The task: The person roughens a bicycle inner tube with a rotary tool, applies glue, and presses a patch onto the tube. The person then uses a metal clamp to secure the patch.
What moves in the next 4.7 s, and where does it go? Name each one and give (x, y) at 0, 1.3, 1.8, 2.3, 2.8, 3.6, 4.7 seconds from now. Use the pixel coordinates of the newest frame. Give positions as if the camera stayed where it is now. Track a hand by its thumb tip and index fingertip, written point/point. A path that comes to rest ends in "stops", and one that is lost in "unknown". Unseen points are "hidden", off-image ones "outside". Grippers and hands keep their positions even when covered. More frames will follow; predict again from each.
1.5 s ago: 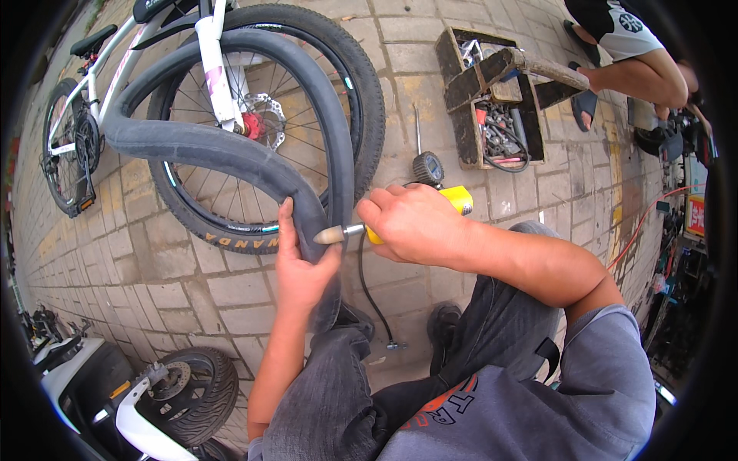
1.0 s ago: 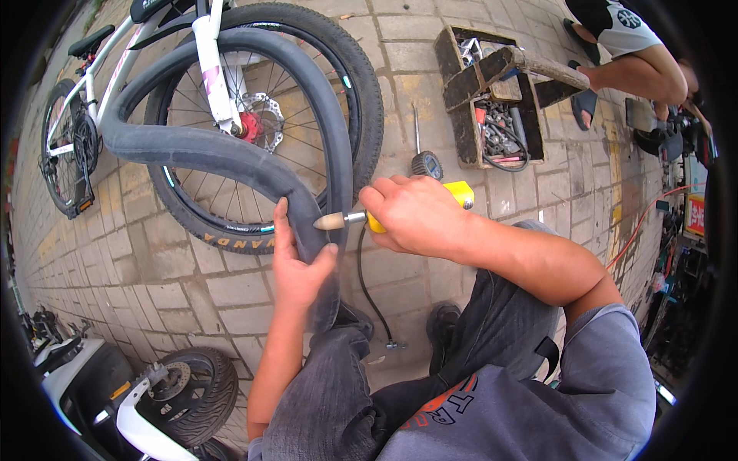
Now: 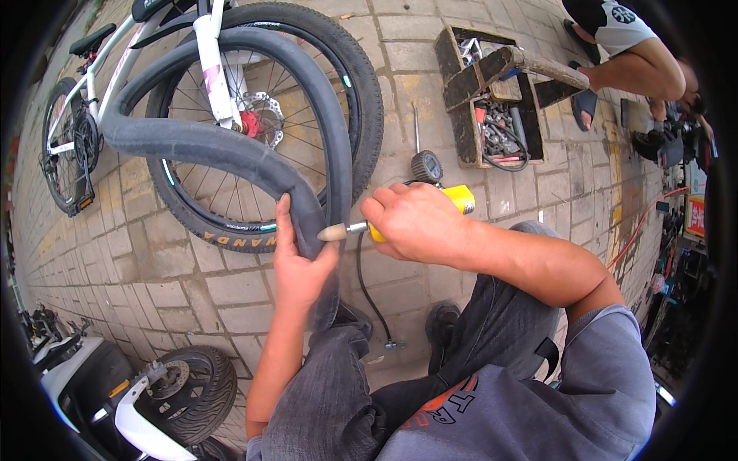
yellow rotary tool: (415, 214) (412, 217) (405, 204) (407, 213) (406, 216) (408, 203) (450, 170)
left hand: (334, 239)/(283, 193) (333, 239)/(288, 193) (338, 243)/(292, 194) (338, 247)/(282, 195) (335, 254)/(286, 197) (335, 245)/(283, 195) (320, 246)/(269, 194)
right hand: (384, 241)/(383, 214) (383, 241)/(381, 216) (375, 231)/(371, 204) (378, 229)/(377, 206) (377, 238)/(370, 210) (376, 222)/(377, 200) (418, 129)/(403, 146)

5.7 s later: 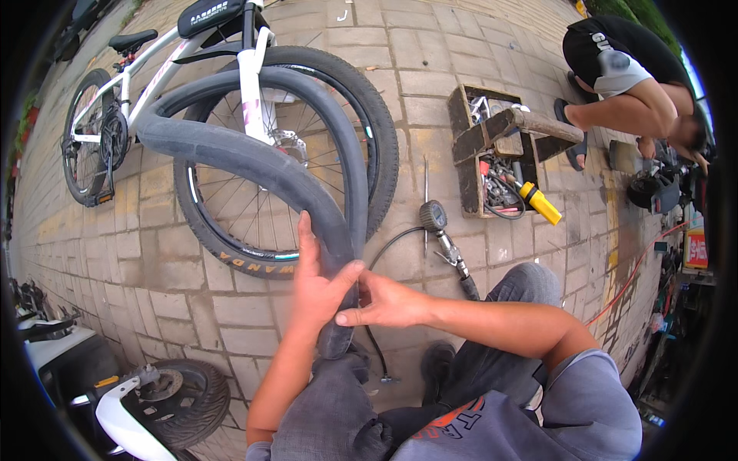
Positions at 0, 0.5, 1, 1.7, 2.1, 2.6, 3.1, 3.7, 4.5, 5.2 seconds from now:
dark gray bicycle inner tube: (277, 171) (278, 152) (266, 130) (271, 99) (274, 100) (275, 127) (229, 160) (249, 159) (251, 192) (264, 154)
yellow rotary tool: (539, 204) (539, 204) (539, 204) (539, 204) (539, 204) (539, 204) (539, 204) (539, 204) (526, 193) (429, 233)
left hand: (358, 265)/(304, 211) (270, 255)/(276, 250) (284, 270)/(269, 248) (353, 253)/(315, 201) (350, 243)/(325, 195) (340, 246)/(299, 200) (313, 264)/(293, 231) (362, 317)/(356, 288) (303, 249)/(238, 221) (345, 253)/(303, 220)
right hand: (337, 321)/(335, 283) (334, 288)/(331, 263) (346, 285)/(342, 259) (350, 200)/(367, 161) (323, 241)/(311, 197) (336, 224)/(341, 205) (316, 285)/(316, 240) (331, 263)/(331, 221) (514, 205)/(526, 193) (438, 192)/(406, 212)

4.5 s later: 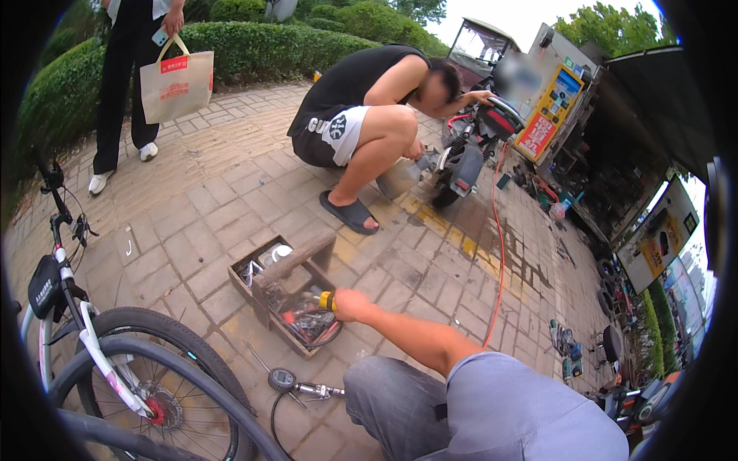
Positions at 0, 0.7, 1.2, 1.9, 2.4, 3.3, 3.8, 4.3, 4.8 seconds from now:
dark gray bicycle inner tube: (150, 444) (138, 414) (129, 415) (134, 408) (133, 418) (139, 414) (138, 416) (142, 419) (157, 436)
yellow rotary tool: (334, 302) (231, 431) (188, 435) (165, 438) (153, 441) outside outside (127, 458) (287, 344)
left hand: outside (231, 453)/(193, 445) (230, 455)/(164, 434) (248, 450)/(179, 429) outside/(180, 436) (245, 454)/(184, 434) (247, 456)/(189, 435) (248, 460)/(187, 438) outside/(169, 449)
right hand: (336, 315)/(338, 297) (242, 383)/(240, 405) (245, 419)/(218, 394) (233, 409)/(202, 399) (236, 413)/(203, 399) (224, 413)/(204, 407) (246, 419)/(211, 415) (241, 409)/(203, 396) (315, 327)/(328, 319)

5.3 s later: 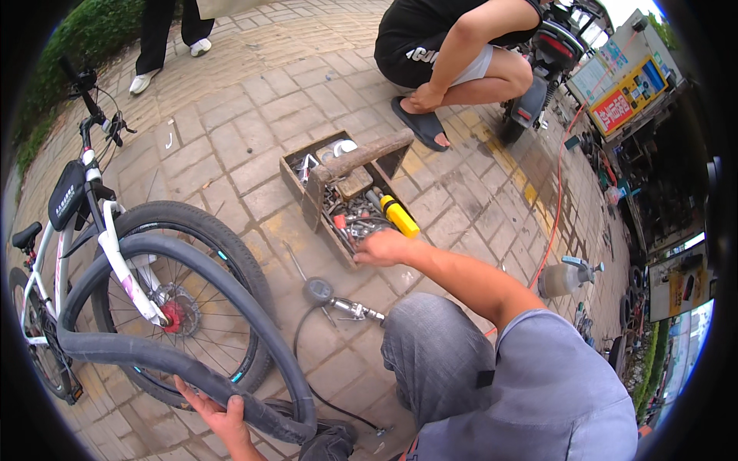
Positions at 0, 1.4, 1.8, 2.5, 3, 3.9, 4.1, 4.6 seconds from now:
dark gray bicycle inner tube: (173, 362) (169, 364) (166, 354) (160, 358) (156, 355) (153, 352) (145, 349) (158, 348)
left hand: (236, 396)/(175, 373) (251, 403)/(193, 382) (246, 396)/(190, 371) (246, 402)/(188, 379) (248, 399)/(192, 375) (238, 392)/(181, 369) (231, 391)/(176, 369) (247, 382)/(193, 362)
right hand: (359, 266)/(367, 256) (325, 207)/(325, 205) (314, 214)/(318, 211) (319, 206)/(321, 204) (319, 204)/(323, 204) (352, 240)/(360, 231) (387, 270)/(393, 260) (158, 353)/(152, 321)

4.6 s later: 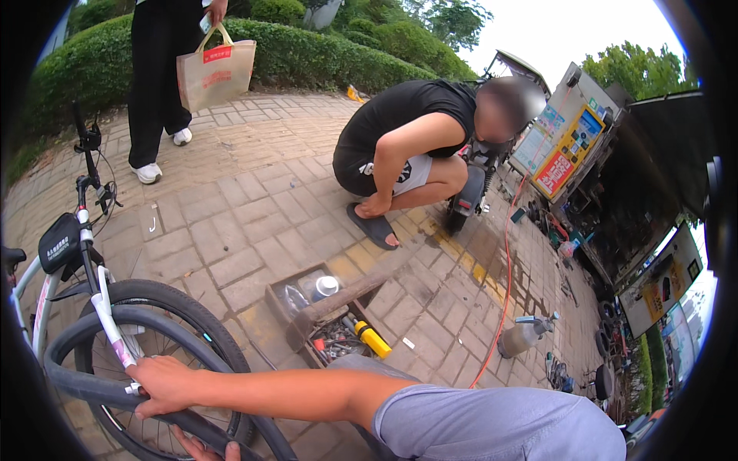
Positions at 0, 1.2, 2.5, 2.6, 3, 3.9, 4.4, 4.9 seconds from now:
dark gray bicycle inner tube: (150, 406) (136, 405) (150, 390) (149, 391) (147, 396) stops
silver and red glue tube: (138, 388) (130, 381) (264, 412) (262, 413) (256, 414) (255, 417) (255, 419) (262, 418)
small white glue cap: hidden hidden (251, 427) (247, 427) (241, 429) (240, 433) stops
left hand: (234, 442)/(181, 424) outside (250, 431)/(246, 426) (249, 432)/(244, 427) (243, 432)/(238, 429) (230, 434)/(238, 433) (222, 431)/(240, 432) (220, 431)/(240, 432)
right hand: (153, 409)/(146, 381) (137, 412)/(140, 387) (264, 388)/(263, 406) (263, 383)/(261, 405) (261, 384)/(256, 405) (260, 383)/(255, 405) (258, 386)/(253, 410) (259, 386)/(254, 412)

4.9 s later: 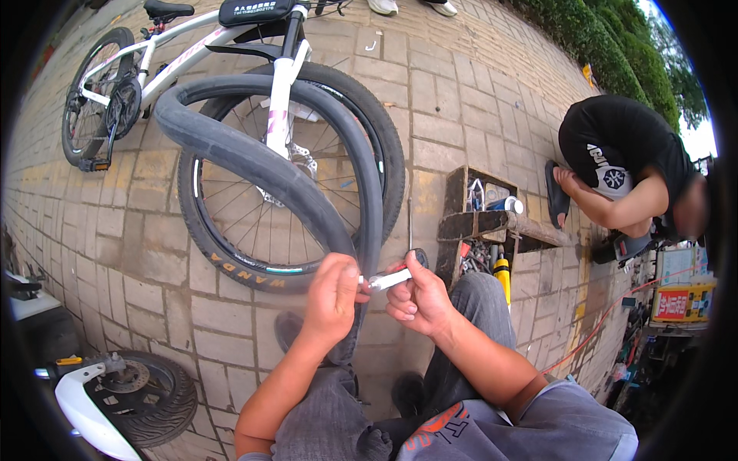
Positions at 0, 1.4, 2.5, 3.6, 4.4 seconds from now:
dark gray bicycle inner tube: (286, 184) (275, 159) (271, 155) (272, 158) (277, 166)
silver and red glue tube: (392, 279) (377, 224) (371, 222) (376, 231) (386, 259)
small white glue cap: (360, 280) hidden hidden hidden (348, 267)
left hand: (349, 265)/(361, 278) (383, 294)/(369, 296) (383, 294)/(370, 294) (381, 294)/(370, 292) (330, 261)/(349, 270)
right hand: (418, 249)/(391, 269) (406, 207)/(388, 211) (398, 214)/(387, 210) (398, 226)/(392, 218) (411, 245)/(395, 245)

